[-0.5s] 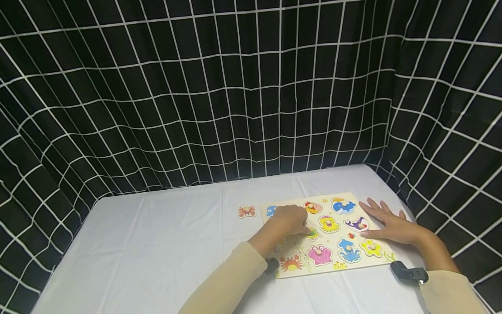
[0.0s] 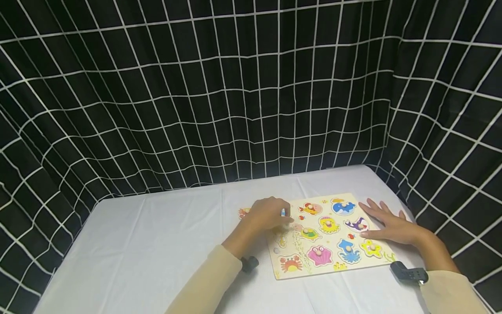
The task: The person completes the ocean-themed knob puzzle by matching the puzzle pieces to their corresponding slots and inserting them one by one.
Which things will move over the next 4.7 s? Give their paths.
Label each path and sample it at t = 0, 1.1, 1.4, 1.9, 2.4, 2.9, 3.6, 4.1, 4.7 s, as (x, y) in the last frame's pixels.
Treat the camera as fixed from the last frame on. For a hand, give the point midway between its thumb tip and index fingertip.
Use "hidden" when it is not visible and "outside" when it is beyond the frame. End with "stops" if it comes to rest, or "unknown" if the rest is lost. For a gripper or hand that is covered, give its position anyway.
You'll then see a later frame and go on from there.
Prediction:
orange crab puzzle piece: (246, 213) (246, 213) (248, 212) (240, 217) (242, 218) (254, 228) (279, 252) (293, 262) (292, 263)
left hand: (296, 215) (259, 206) (259, 205) (254, 208) (254, 210) (265, 220) (287, 243) (298, 252) (298, 254)

